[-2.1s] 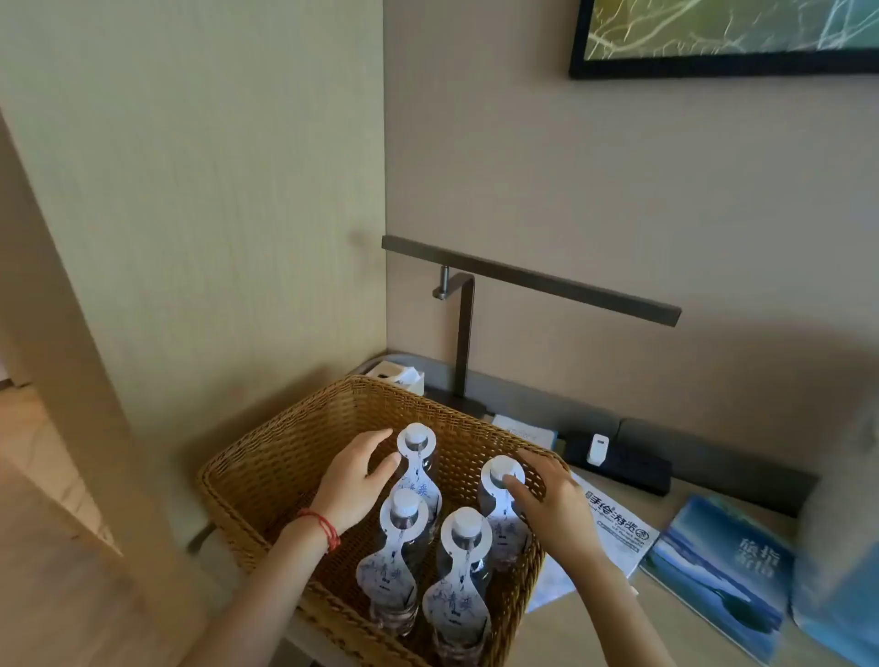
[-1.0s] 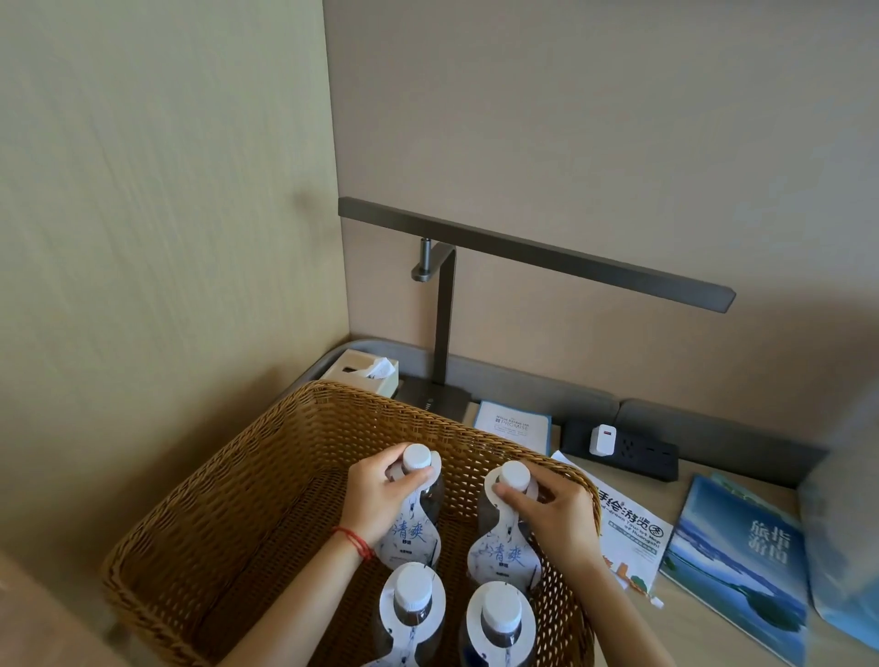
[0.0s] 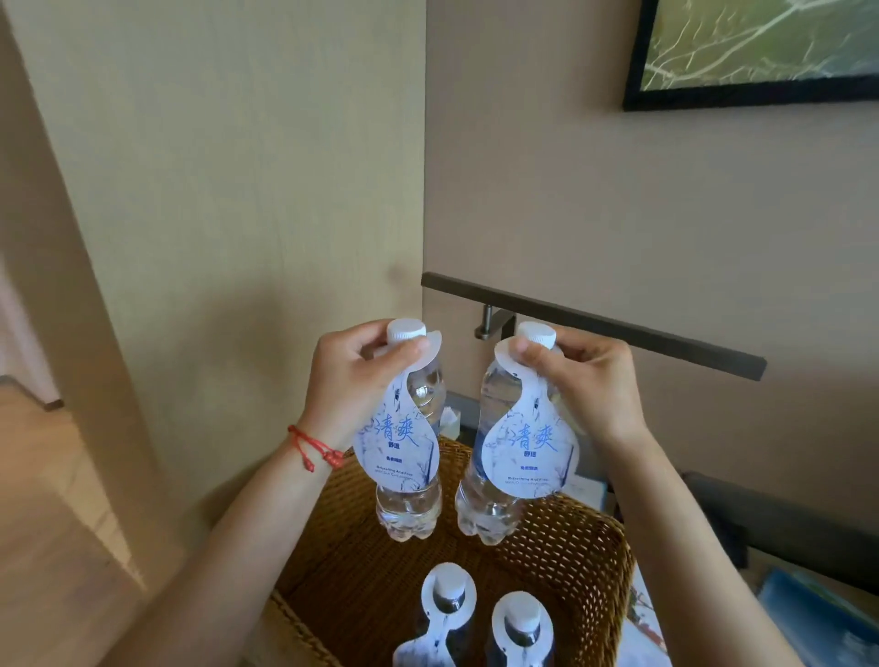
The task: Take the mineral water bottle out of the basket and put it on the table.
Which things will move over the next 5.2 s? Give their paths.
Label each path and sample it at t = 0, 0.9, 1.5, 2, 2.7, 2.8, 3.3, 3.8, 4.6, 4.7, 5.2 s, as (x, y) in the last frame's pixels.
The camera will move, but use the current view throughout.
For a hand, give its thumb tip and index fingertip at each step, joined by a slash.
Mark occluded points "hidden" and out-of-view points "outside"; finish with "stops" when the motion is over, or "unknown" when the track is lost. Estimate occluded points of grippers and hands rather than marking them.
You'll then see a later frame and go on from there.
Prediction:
clear mineral water bottle: (408, 437) outside outside outside outside stops
clear mineral water bottle: (505, 440) outside outside outside outside outside outside stops
clear mineral water bottle: (445, 626) (445, 626) (445, 626) (445, 626) (445, 626) (445, 626) (445, 626) (445, 626) (445, 626) (445, 626) (442, 646)
clear mineral water bottle: (521, 640) (521, 640) (521, 640) (521, 640) (521, 640) (521, 640) (521, 640) (521, 640) (521, 640) (521, 640) outside
white and blue paper neck label: (398, 429) outside outside outside outside outside outside stops
white and blue paper neck label: (529, 433) outside outside outside outside outside outside stops
white and blue paper neck label: (523, 649) (523, 649) (523, 649) (523, 649) (523, 649) (523, 649) (523, 649) (523, 649) (523, 649) (523, 649) outside
left hand: (432, 339)/(428, 326) outside outside outside outside/(769, 659) outside/(779, 665) outside/(745, 628) outside (450, 593)/(434, 546) (454, 591)/(442, 544) (468, 596)/(464, 561)
right hand: (512, 342)/(510, 341) outside outside outside outside/(859, 656) outside/(851, 657) outside outside/(699, 651) (532, 618)/(535, 575) (522, 618)/(526, 576) (506, 619)/(506, 592)

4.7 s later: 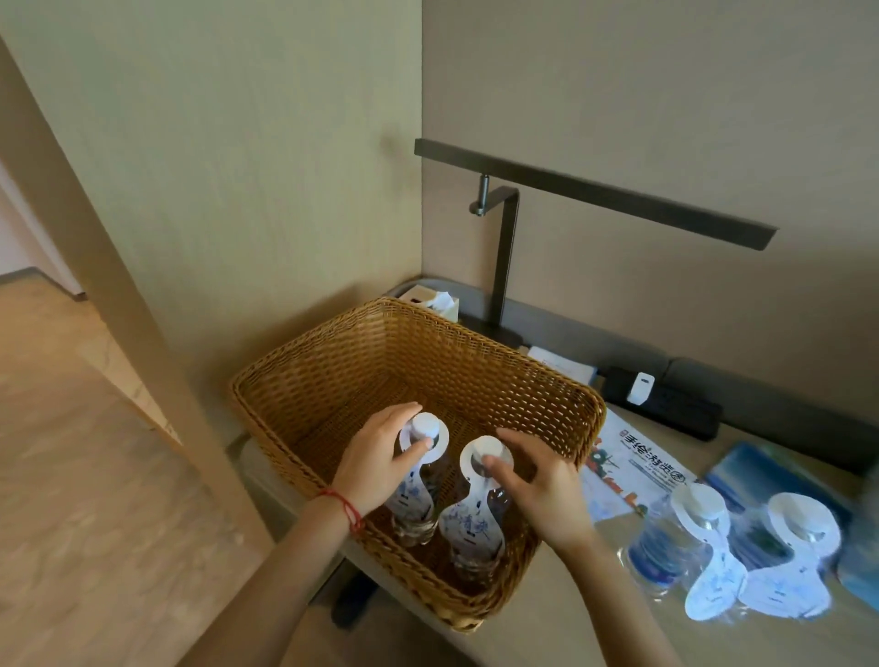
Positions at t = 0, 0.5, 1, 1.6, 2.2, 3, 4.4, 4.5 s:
clear mineral water bottle: (416, 484) (417, 477) (416, 474) (419, 447) (398, 386) outside outside outside
clear mineral water bottle: (478, 513) (477, 501) (473, 483) (482, 460) (490, 391) outside outside outside
white and blue paper neck label: (409, 484) (404, 479) (404, 476) (399, 439) (366, 380) outside outside outside
white and blue paper neck label: (470, 512) (476, 507) (465, 490) (477, 465) (494, 395) outside outside outside
left hand: (428, 435)/(420, 399) (441, 441)/(440, 414) (441, 431)/(436, 406) (432, 387)/(429, 362) (411, 283)/(408, 260) outside/(282, 662) outside outside
right hand: (484, 455)/(494, 425) (470, 455)/(472, 435) (468, 440)/(471, 423) (481, 407)/(486, 389) (483, 292)/(487, 290) outside outside outside

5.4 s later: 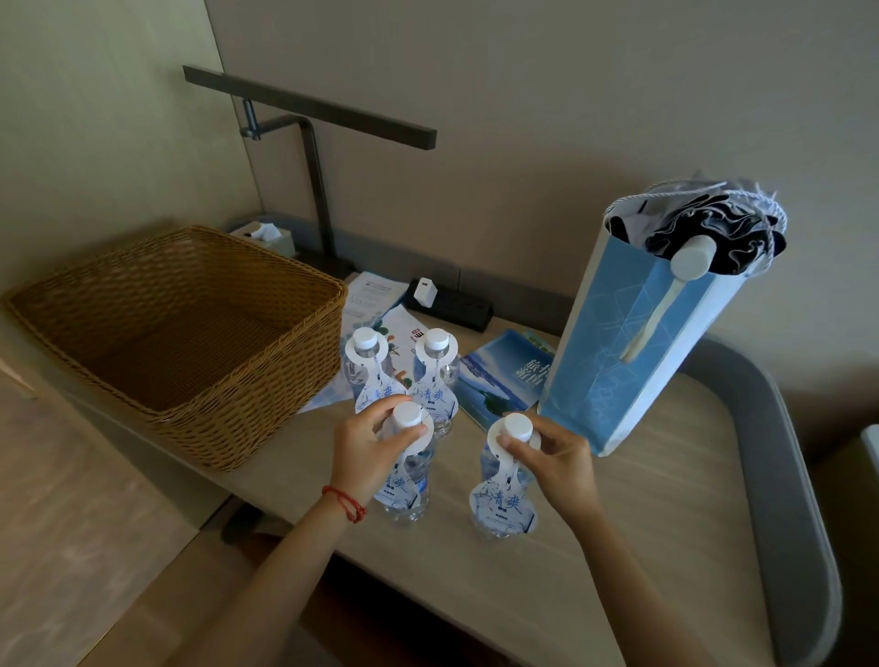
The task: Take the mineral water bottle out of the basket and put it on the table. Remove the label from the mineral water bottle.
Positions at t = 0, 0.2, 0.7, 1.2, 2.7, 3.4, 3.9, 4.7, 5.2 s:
white and blue paper neck label: (503, 492) (500, 496) (514, 501) (511, 496) (514, 489) (561, 563) (558, 605) stops
left hand: (424, 429)/(415, 401) (421, 432)/(413, 406) (420, 432)/(412, 405) (437, 445)/(428, 406) (494, 468)/(494, 433) (492, 466)/(488, 432) (490, 467)/(486, 435) (391, 464)/(395, 442) (377, 443)/(384, 415)
right hand: (498, 438)/(504, 416) (500, 448)/(503, 424) (506, 451)/(509, 423) (524, 444)/(528, 415) (533, 439)/(528, 450) (578, 513)/(574, 520) (566, 539)/(561, 551) (514, 441)/(506, 444) (440, 441)/(428, 443)

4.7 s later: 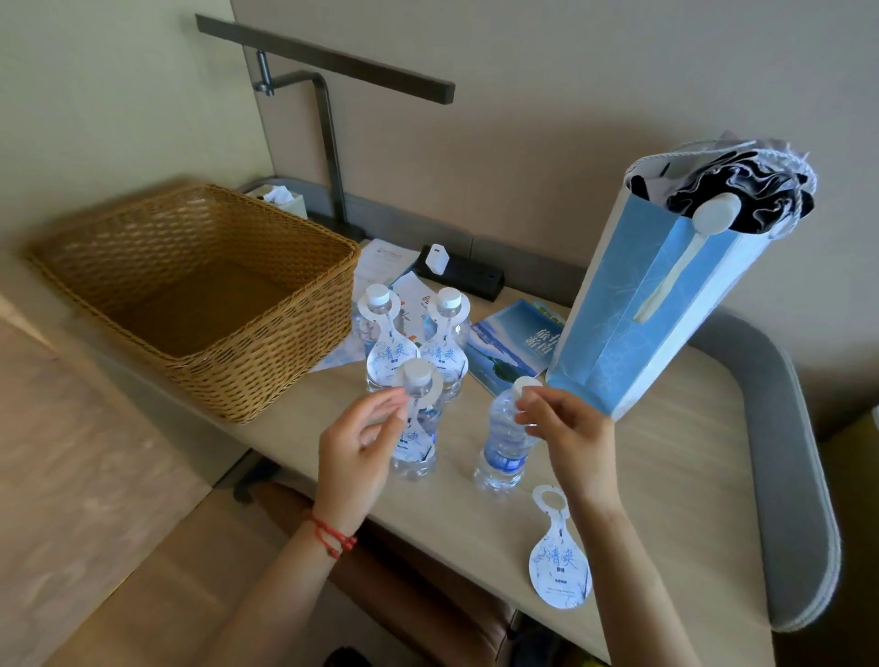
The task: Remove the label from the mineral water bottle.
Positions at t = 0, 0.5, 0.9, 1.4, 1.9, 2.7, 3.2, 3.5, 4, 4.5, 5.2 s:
white and blue paper neck label: (413, 429) (413, 429) (413, 429) (412, 425) (411, 453) (433, 532) (441, 548) (473, 552) (532, 547) (520, 555) (520, 555)
left hand: (403, 411)/(407, 390) (389, 395)/(396, 368) (400, 401)/(414, 370) (401, 399)/(416, 372) (396, 403)/(404, 371) (387, 425)/(394, 399) (388, 427)/(396, 406) (401, 433)/(405, 406) (410, 436)/(412, 406) (406, 428)/(405, 398) (362, 338)/(363, 318)
right hand: (525, 393)/(516, 394) (450, 394)/(439, 394) (441, 396)/(429, 394) (438, 383)/(429, 384) (442, 421)/(433, 421) (465, 485)/(458, 491) (472, 503)/(465, 507) (503, 514)/(495, 518) (569, 508)/(562, 509) (580, 477)/(574, 479) (513, 299)/(502, 302)

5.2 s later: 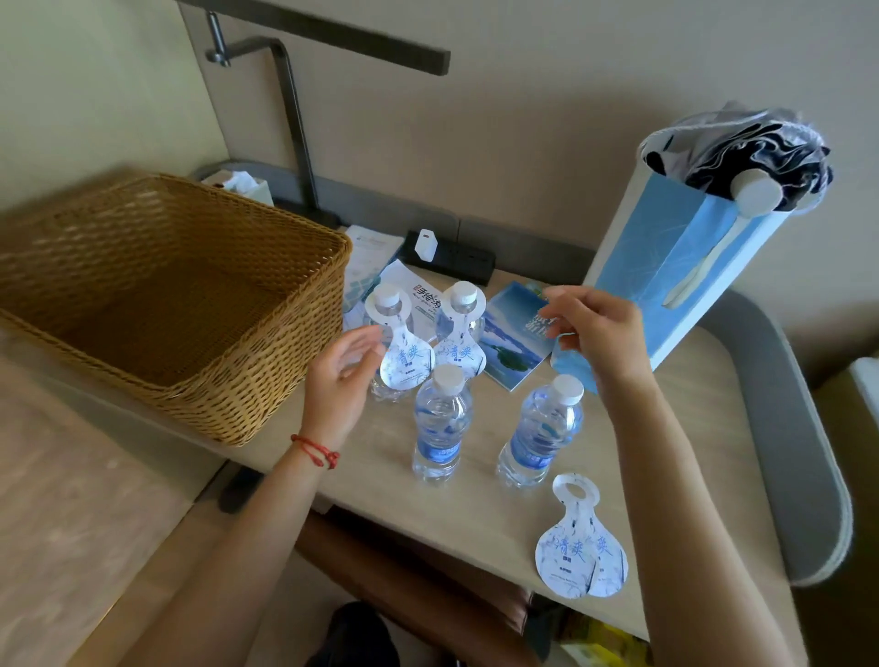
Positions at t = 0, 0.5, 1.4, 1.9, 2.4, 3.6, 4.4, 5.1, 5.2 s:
white and blue paper neck label: (404, 351) (404, 351) (401, 352) (394, 341) (366, 367) (345, 465) (345, 474) stops
left hand: (382, 347)/(381, 325) (371, 330)/(362, 306) (383, 338)/(378, 309) (381, 339)/(377, 312) (337, 361)/(334, 345) (301, 399)/(307, 378) (397, 248)/(408, 239) (444, 312)/(466, 304) (439, 312)/(459, 313)
right hand: (551, 295)/(540, 299) (425, 292)/(419, 300) (406, 298)/(403, 307) (398, 285)/(394, 293) (362, 308)/(359, 323) (348, 385)/(339, 387) (482, 281)/(471, 286) (485, 303)/(477, 311) (483, 305)/(475, 312)

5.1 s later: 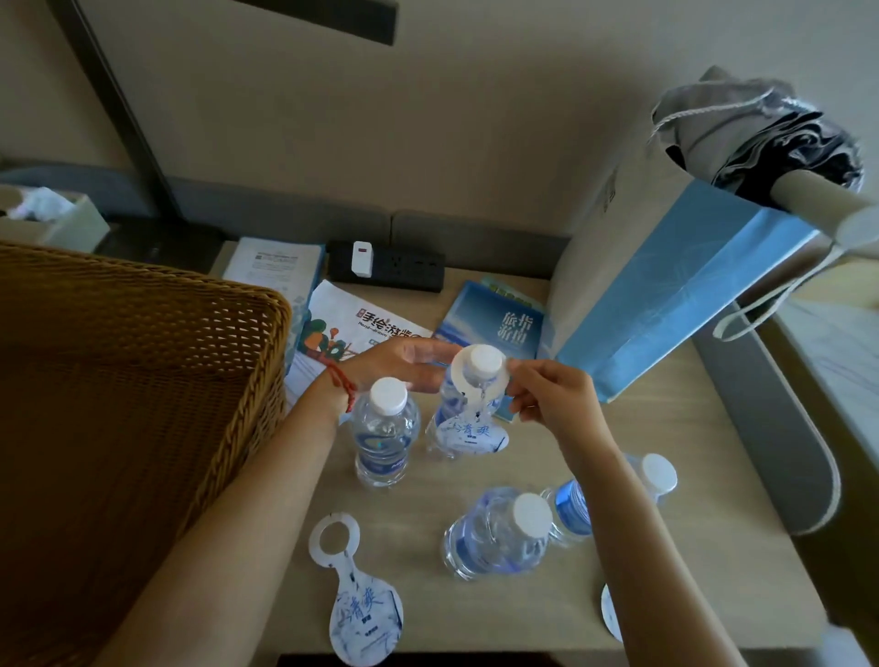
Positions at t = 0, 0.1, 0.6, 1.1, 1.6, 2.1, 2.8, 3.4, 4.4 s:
white and blue paper neck label: (472, 415) (467, 416) (472, 400) (478, 419) (475, 523) (398, 638) (359, 597) (377, 633) (377, 633)
left hand: (452, 381)/(470, 357) (444, 380)/(467, 373) (451, 387)/(467, 368) (429, 329)/(433, 319) (370, 430)/(353, 393) (309, 626)/(281, 581) (295, 636)/(272, 601) (373, 644)/(345, 599) (517, 562)/(484, 526)
right hand: (508, 362)/(504, 379) (505, 365)/(502, 380) (509, 353)/(505, 359) (516, 352)/(511, 362) (487, 402)/(487, 421) (390, 530)/(394, 560) (361, 517)/(354, 520) (416, 606)/(409, 593) (586, 526)/(602, 483)

